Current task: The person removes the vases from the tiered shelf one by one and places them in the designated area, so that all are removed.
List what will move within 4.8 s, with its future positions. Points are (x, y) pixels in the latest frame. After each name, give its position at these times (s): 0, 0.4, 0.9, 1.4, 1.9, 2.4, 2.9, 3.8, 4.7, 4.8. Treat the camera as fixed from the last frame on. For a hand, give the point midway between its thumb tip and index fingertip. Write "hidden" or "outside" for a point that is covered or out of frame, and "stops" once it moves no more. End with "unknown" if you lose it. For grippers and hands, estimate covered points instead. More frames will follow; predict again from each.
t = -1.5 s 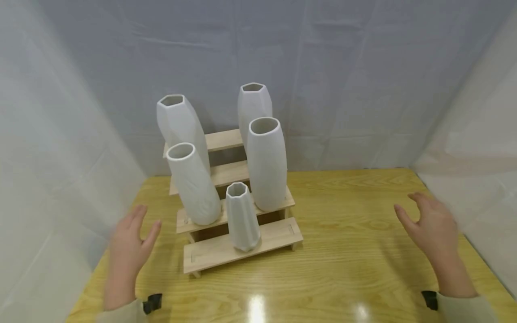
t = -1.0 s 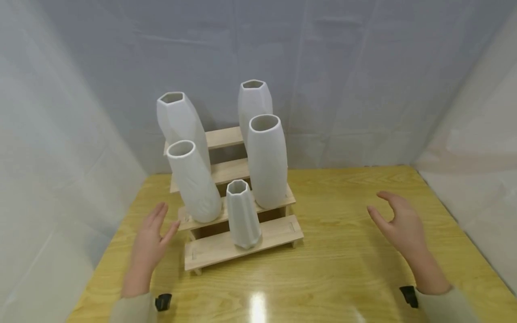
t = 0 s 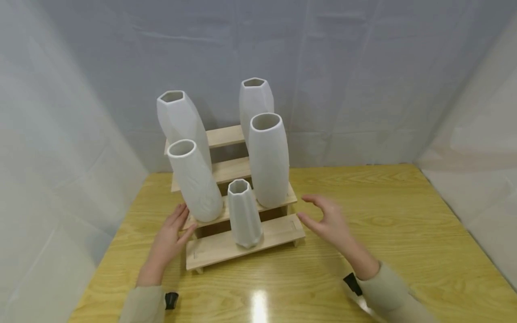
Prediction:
small fluted white vase: (245, 214) (245, 214) (245, 214) (245, 214) (244, 214) (244, 215) (247, 216) (278, 208) (322, 193) (330, 191)
right hand: (292, 205) (269, 207) (248, 207) (238, 208) (235, 209) (235, 208) (239, 210) (271, 201) (315, 188) (322, 187)

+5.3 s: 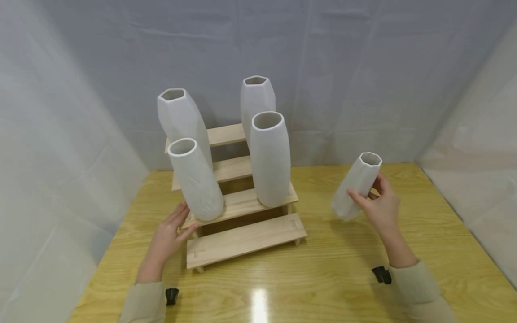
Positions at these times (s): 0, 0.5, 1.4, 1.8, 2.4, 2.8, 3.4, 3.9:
small fluted white vase: (356, 187) (379, 182) (398, 172) (406, 173) (419, 176) stops
right hand: (348, 181) (370, 177) (390, 166) (399, 164) (410, 169) (413, 169) (416, 169) (415, 177)

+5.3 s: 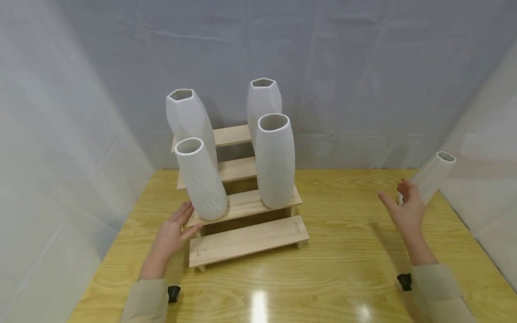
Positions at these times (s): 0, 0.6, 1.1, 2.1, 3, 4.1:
right hand: (379, 185) (354, 184) (331, 186) (296, 185) (279, 173) (271, 167)

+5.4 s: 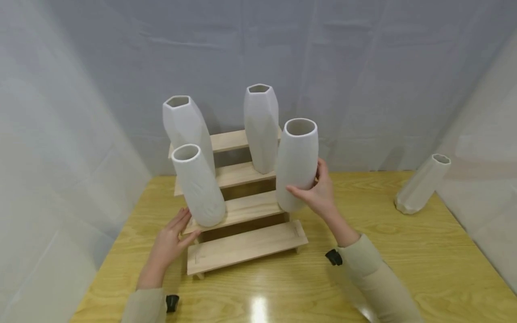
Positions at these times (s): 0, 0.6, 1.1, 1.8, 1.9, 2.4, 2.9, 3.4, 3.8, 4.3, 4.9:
large rounded white vase: (296, 166) (331, 162) (356, 164) (377, 172) (378, 173) (383, 176) (386, 178) (387, 179) stops
right hand: (291, 172) (323, 168) (345, 169) (367, 174) (369, 175) (374, 177) (376, 178) (378, 179) stops

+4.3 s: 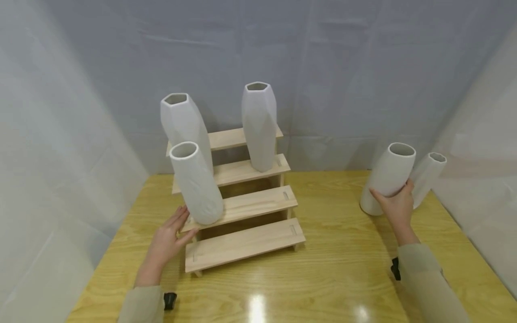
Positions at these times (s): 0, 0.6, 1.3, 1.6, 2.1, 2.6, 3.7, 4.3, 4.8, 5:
right hand: (378, 182) (377, 180) (380, 188) (371, 191) (337, 192) (308, 193) (267, 198) (248, 197) (227, 195) (220, 193)

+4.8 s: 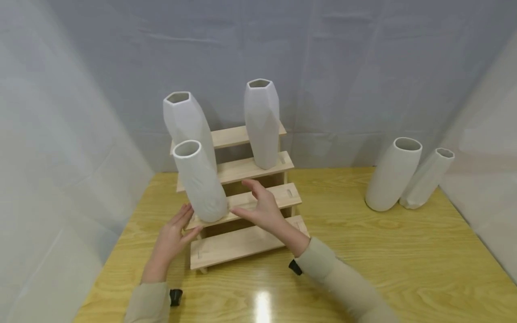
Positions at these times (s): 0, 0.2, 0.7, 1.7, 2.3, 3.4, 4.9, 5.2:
tapered embossed white vase: (201, 181) (201, 181) (201, 181) (200, 181) (201, 181) (244, 173) (318, 166) (328, 166)
right hand: (231, 193) (224, 191) (210, 188) (199, 184) (200, 184) (239, 178) (309, 171) (319, 171)

